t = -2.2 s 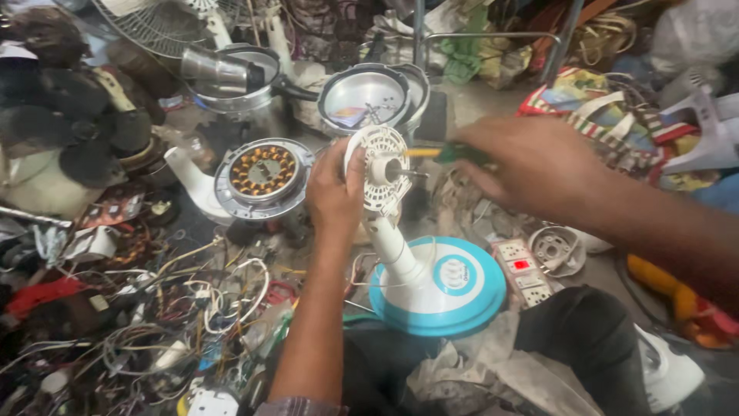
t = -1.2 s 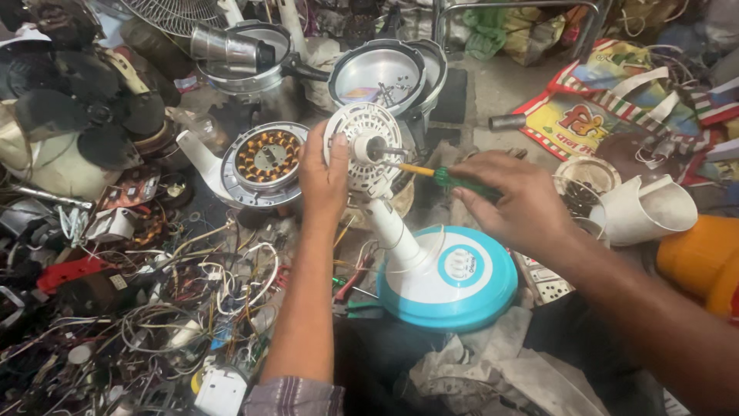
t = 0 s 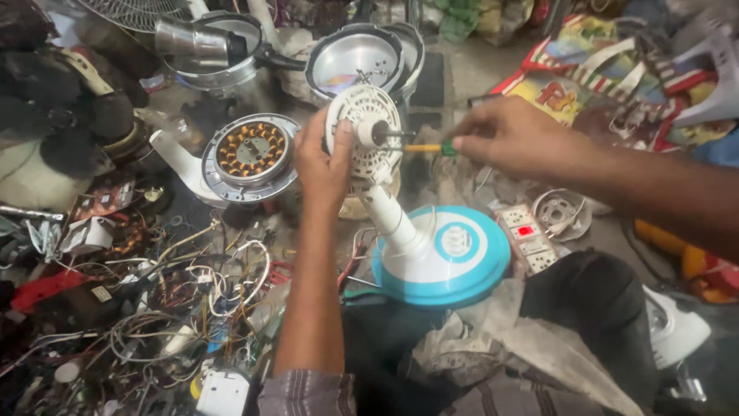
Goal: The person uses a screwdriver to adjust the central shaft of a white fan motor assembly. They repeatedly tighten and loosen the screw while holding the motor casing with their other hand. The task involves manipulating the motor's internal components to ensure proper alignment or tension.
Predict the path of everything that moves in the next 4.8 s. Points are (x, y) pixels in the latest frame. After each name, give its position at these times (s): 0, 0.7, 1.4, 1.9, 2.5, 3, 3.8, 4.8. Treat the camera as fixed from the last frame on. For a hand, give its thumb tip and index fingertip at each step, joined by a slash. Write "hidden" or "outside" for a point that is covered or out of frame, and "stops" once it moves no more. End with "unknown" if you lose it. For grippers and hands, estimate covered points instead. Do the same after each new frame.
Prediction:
green and yellow screwdriver: (447, 148) (439, 153) (439, 152) (423, 152) (415, 154) (408, 152) (406, 150) (411, 156)
right hand: (466, 147)/(457, 139) (449, 158)/(452, 157) (447, 160)/(443, 137) (460, 170)/(437, 146) (447, 169)/(430, 137) (380, 160)/(386, 147) (377, 157)/(382, 143) (389, 155)/(398, 138)

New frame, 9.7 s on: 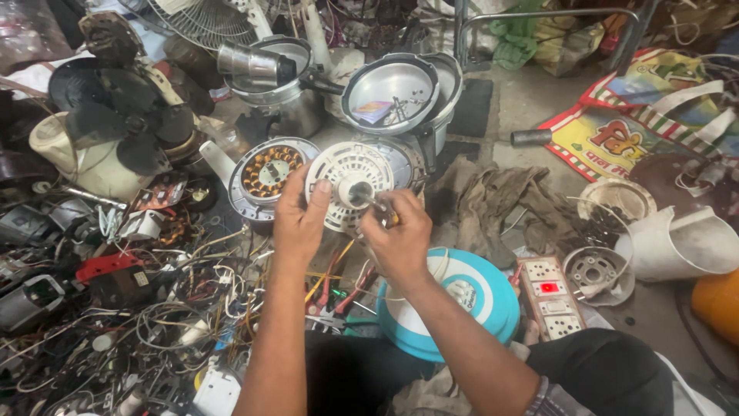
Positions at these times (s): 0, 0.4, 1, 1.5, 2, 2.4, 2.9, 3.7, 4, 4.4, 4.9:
green and yellow screwdriver: (394, 217) (412, 181) (408, 182) (398, 188) (405, 169) (484, 266) (581, 147) (457, 181) (454, 180) (438, 193) (418, 205)
right hand: (372, 210)/(377, 200) (376, 189)/(376, 175) (372, 189)/(370, 173) (375, 189)/(366, 174) (374, 184)/(372, 169) (475, 237)/(469, 238) (595, 171)/(607, 133) (483, 186)/(514, 170) (478, 187)/(507, 171) (456, 208)/(475, 178) (433, 223)/(443, 202)

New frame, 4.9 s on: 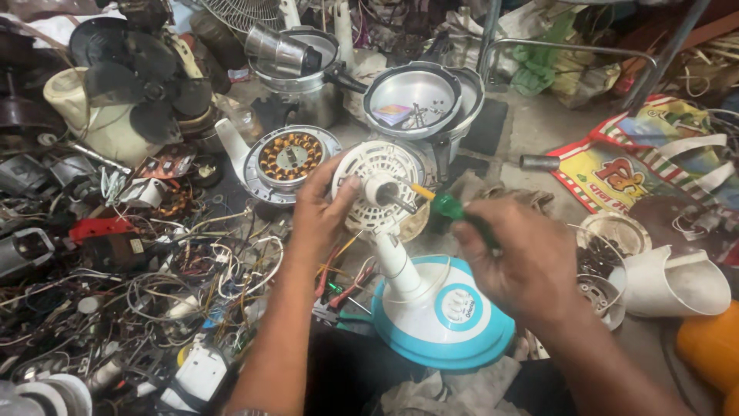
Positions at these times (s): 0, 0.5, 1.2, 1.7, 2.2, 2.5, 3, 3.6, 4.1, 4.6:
white table fan with blue base: (378, 191) (375, 194) (371, 197) (371, 205) (371, 204) (371, 204) (368, 202) (364, 201) (358, 202) (354, 200)
green and yellow screwdriver: (445, 206) (458, 199) (452, 205) (454, 208) (469, 208) (467, 205) (473, 205) hidden hidden hidden
left hand: (355, 183)/(351, 157) (354, 185)/(348, 159) (349, 188)/(343, 165) (353, 184)/(358, 163) (355, 184)/(365, 167) (355, 184)/(364, 165) (351, 184)/(360, 163) (346, 184)/(355, 160) (341, 185)/(350, 164) (337, 185)/(347, 162)
right hand: (456, 225)/(469, 206) (477, 216)/(497, 185) (467, 223)/(485, 189) (477, 232)/(486, 218) (497, 228)/(511, 214) (504, 217)/(514, 203) (494, 220)/(511, 197) (389, 198)/(389, 177) (381, 206)/(382, 188) (379, 193)/(379, 180)

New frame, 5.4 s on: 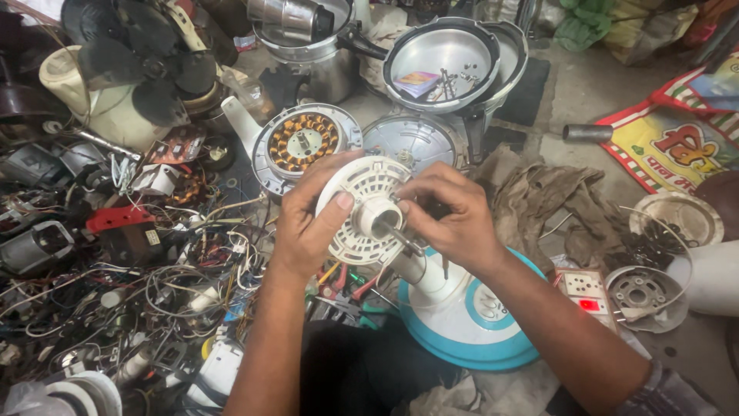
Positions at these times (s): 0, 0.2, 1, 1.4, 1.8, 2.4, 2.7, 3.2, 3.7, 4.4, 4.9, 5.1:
white table fan with blue base: (369, 215) (369, 215) (372, 216) (375, 218) (377, 220) (380, 223) (382, 224) (379, 222) stops
green and yellow screwdriver: (445, 265) (445, 265) (459, 262) (460, 265) (477, 273) (488, 266) (522, 367) (537, 229) (516, 219) (495, 230) stops
right hand: (402, 205)/(402, 191) (401, 207)/(399, 192) (404, 206)/(401, 193) (409, 208)/(405, 195) (408, 208)/(410, 198) (446, 196)/(443, 189) (543, 313)/(524, 310) (576, 247)/(653, 216) (548, 233)/(608, 211) (542, 250)/(563, 216) (531, 255)/(548, 228) (528, 266)/(540, 223)

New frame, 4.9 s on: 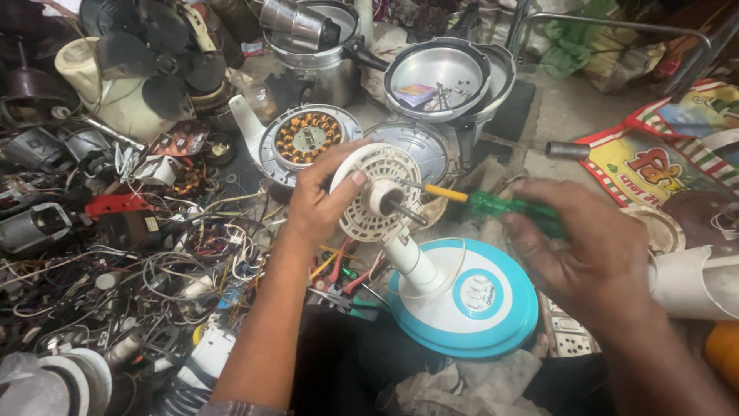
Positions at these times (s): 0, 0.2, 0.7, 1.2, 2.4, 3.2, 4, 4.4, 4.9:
left hand: (361, 176)/(369, 147) (360, 174)/(369, 146) (363, 177)/(372, 147) (368, 176)/(377, 148) (368, 177)/(376, 148) (345, 169)/(378, 149) (363, 171)/(378, 144) stops
right hand: (511, 217)/(526, 192) (508, 227)/(519, 189) (510, 226)/(520, 193) (512, 221)/(531, 183) (515, 240)/(530, 194) (526, 226)/(541, 189) (520, 223)/(535, 202) (514, 230)/(536, 206) (491, 245)/(514, 220)

